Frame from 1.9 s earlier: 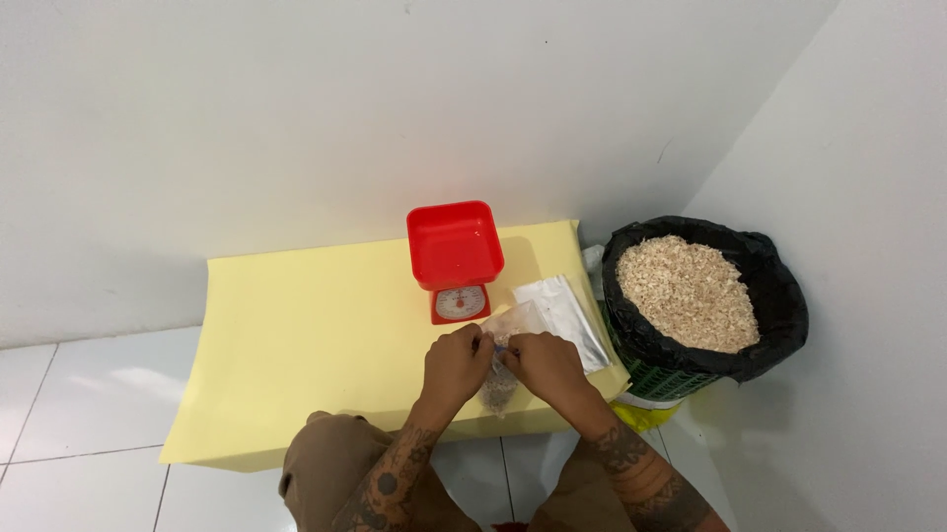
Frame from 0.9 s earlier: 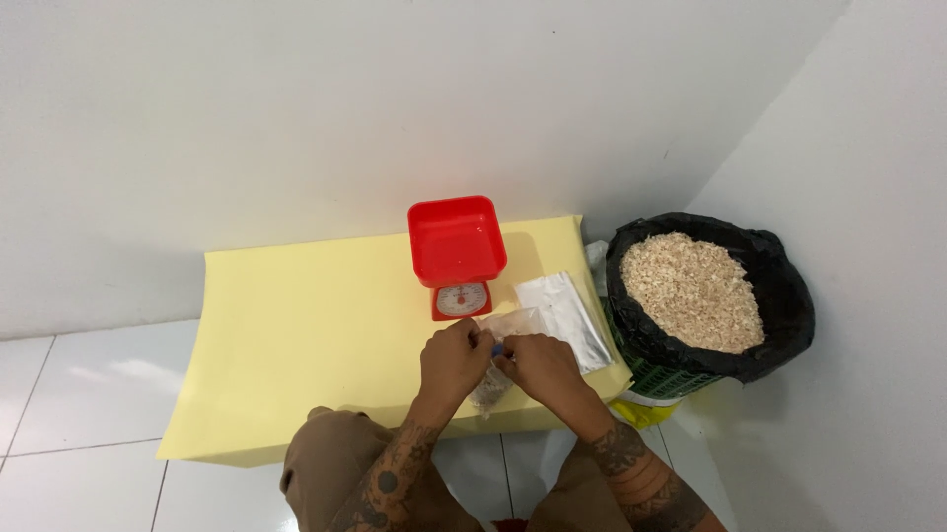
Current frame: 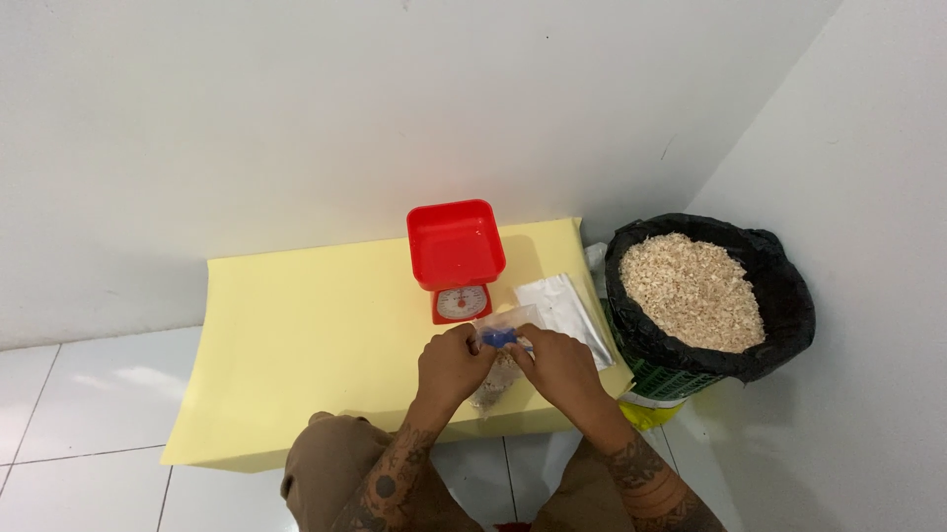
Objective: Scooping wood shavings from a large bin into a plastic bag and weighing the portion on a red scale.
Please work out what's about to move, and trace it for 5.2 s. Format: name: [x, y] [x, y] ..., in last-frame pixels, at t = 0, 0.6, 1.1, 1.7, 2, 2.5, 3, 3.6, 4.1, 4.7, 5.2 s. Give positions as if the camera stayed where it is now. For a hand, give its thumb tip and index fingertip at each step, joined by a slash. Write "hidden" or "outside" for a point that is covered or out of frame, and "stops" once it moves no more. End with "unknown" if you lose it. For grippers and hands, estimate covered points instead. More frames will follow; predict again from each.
clear plastic bag of wood shavings: [500, 365] [501, 364] [501, 366] [500, 365] [490, 368] [511, 362] [528, 361] [525, 358] [513, 389] [472, 414] [476, 409]
blue plastic scoop: [499, 338] [503, 338] [504, 339] [505, 339] [515, 338] [581, 314] [650, 307] stops
left hand: [484, 354]/[476, 362] [485, 353]/[476, 361] [485, 353]/[475, 361] [482, 348]/[473, 358] [476, 336]/[474, 350] [480, 330]/[478, 341] [493, 336]/[488, 346] [501, 333]/[496, 346] [482, 345]/[474, 349] [447, 335]/[445, 335] [460, 330]/[459, 327]
right hand: [513, 346]/[518, 341] [518, 351]/[522, 349] [522, 352]/[526, 346] [526, 348]/[528, 351] [547, 343]/[544, 355] [627, 324]/[621, 343] [649, 321]/[654, 325] [626, 366]/[671, 330] [527, 425]/[536, 350] [524, 471]/[510, 372] [516, 479]/[506, 382]

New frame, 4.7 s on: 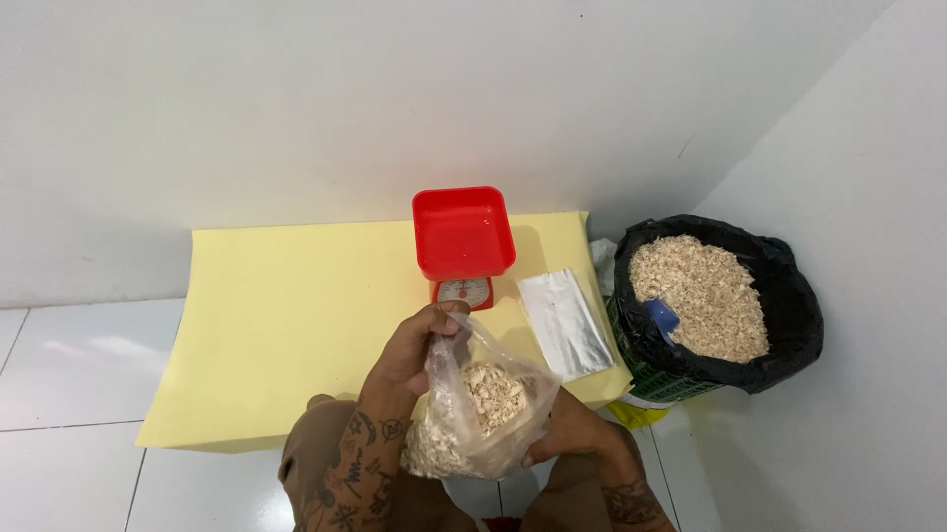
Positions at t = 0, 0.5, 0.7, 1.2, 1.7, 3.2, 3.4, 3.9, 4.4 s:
clear plastic bag of wood shavings: [476, 411] [480, 406] [480, 401] [552, 289] [497, 188] [476, 210] [483, 211] [458, 203] [458, 203]
left hand: [453, 328]/[451, 328] [466, 323]/[465, 320] [464, 313]/[458, 317] [430, 265]/[432, 270] [435, 215]/[412, 189] [435, 216]/[422, 221] [437, 223]/[423, 218] [429, 233]/[400, 220] [411, 248]/[390, 245]
right hand: [523, 467]/[511, 367] [515, 475]/[506, 376] [516, 452]/[518, 367] [542, 358]/[562, 305] [481, 249]/[519, 201] [458, 261]/[504, 208] [457, 264]/[506, 210] [481, 286]/[531, 231] [507, 336]/[514, 361]

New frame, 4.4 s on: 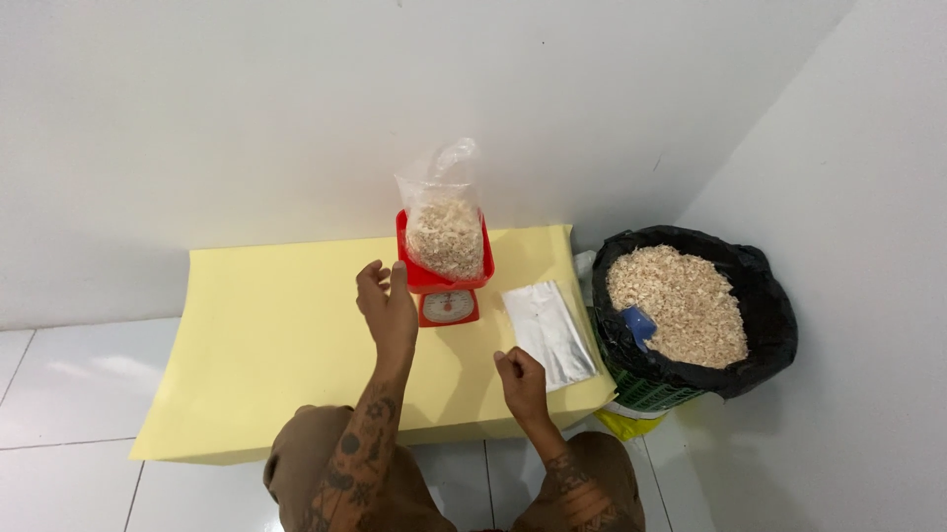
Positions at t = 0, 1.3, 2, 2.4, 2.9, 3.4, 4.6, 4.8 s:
clear plastic bag of wood shavings: [444, 226] [444, 226] [444, 226] [444, 226] [444, 226] [457, 218] [506, 341] [500, 356]
left hand: [401, 263]/[383, 262] [412, 281]/[414, 277] [414, 282]/[416, 277] [420, 277]/[415, 269] [432, 264]/[406, 229] [431, 270]/[417, 222] [468, 311]/[467, 304] [477, 332]/[471, 314]
right hand: [499, 352]/[505, 376] [524, 332]/[530, 338] [533, 332]/[530, 326] [534, 332]/[530, 317] [470, 270]/[510, 223] [453, 253]/[486, 215] [508, 394]/[533, 359] [496, 400]/[521, 367]

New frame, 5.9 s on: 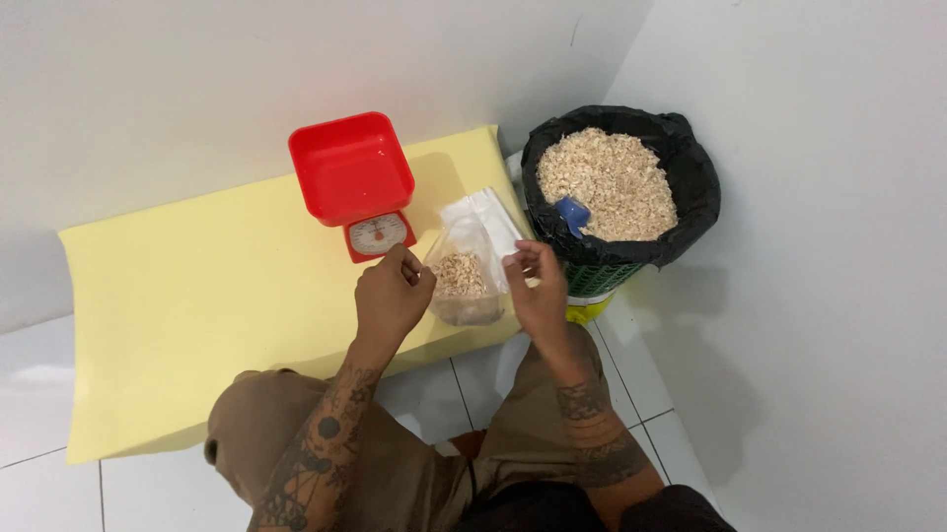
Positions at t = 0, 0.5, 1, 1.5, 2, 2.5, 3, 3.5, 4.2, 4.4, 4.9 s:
clear plastic bag of wood shavings: [463, 278] [463, 284] [464, 282] [456, 275] [482, 280] [480, 279] [479, 280] [478, 280] [476, 279] [475, 282] [474, 292]
blue plastic scoop: [573, 213] [585, 218] [583, 206] [625, 202] [604, 211] [630, 191] [643, 182] [641, 180] [633, 174] [607, 184] [489, 265]
left hand: [424, 275]/[414, 276] [425, 278]/[414, 263] [425, 263]/[429, 258] [417, 254]/[423, 249] [438, 255]/[446, 251] [436, 254]/[442, 252] [435, 255]/[442, 253] [434, 254]/[441, 252] [435, 257]/[442, 251] [437, 258]/[443, 254] [443, 261]/[447, 258]
right hand: [508, 263]/[522, 243] [583, 234]/[600, 221] [590, 225]/[589, 220] [649, 210]/[649, 219] [617, 221]/[614, 223] [665, 194]/[652, 203] [672, 196]/[659, 183] [671, 197]/[658, 185] [665, 197]/[653, 185] [647, 210]/[633, 194] [534, 279]/[522, 265]

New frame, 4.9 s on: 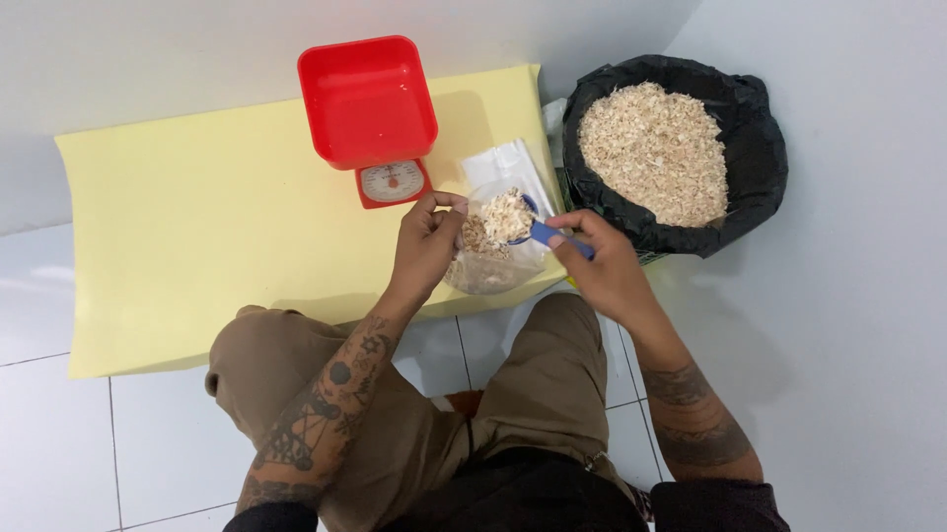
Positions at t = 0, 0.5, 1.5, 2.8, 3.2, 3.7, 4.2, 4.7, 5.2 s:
clear plastic bag of wood shavings: [491, 248] [485, 249] [479, 247] [473, 252] [474, 251] [464, 245] [457, 239] [454, 238] [457, 250]
blue plastic scoop: [515, 222] [498, 216] [468, 254] [480, 233] [479, 229] [477, 222] [464, 247] [450, 217] [469, 232]
left hand: [459, 209]/[463, 206] [455, 224]/[456, 213] [442, 223]/[445, 217] [442, 249]/[441, 244] [463, 268]/[463, 249] [464, 254]/[465, 250] [450, 244]/[451, 240] [450, 249]/[446, 246] [448, 233]/[446, 236]
right hand: [559, 240]/[546, 222] [528, 237]/[521, 228] [491, 243]/[487, 254] [501, 227]/[500, 227] [498, 228]/[494, 225] [499, 215]/[497, 213] [484, 238]/[479, 238] [472, 233]/[471, 241] [490, 230]/[487, 232]

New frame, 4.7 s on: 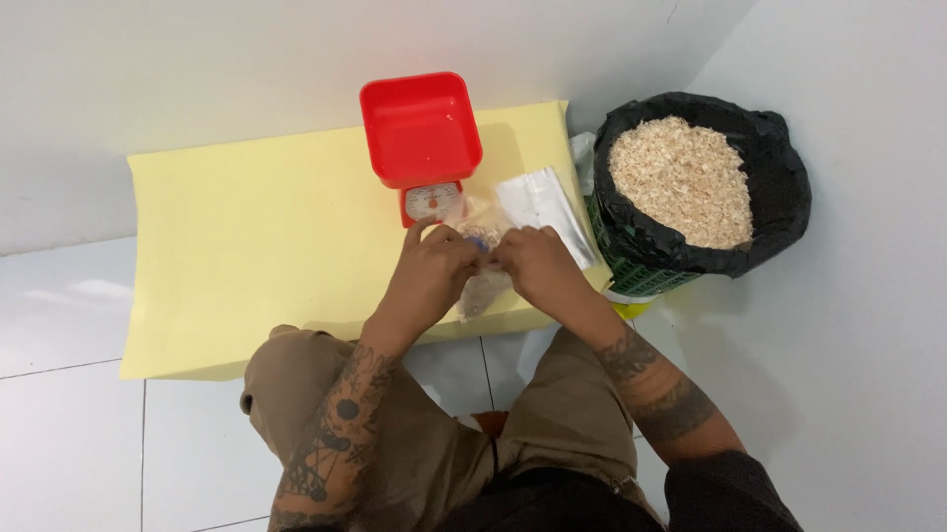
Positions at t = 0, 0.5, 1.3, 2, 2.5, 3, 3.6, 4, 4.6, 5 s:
blue plastic scoop: [479, 245] [496, 260] [489, 260] [482, 247] [485, 263] [489, 274] [488, 276] [484, 270] [479, 259] [476, 253]
left hand: [478, 275]/[475, 271] [478, 260]/[476, 262] [472, 279]/[472, 277] [481, 288]/[474, 281] [480, 290]/[473, 283] [481, 296]/[472, 288] [479, 298]/[471, 290] [476, 293]/[471, 288] [475, 293]/[470, 287] [473, 283]/[467, 278]

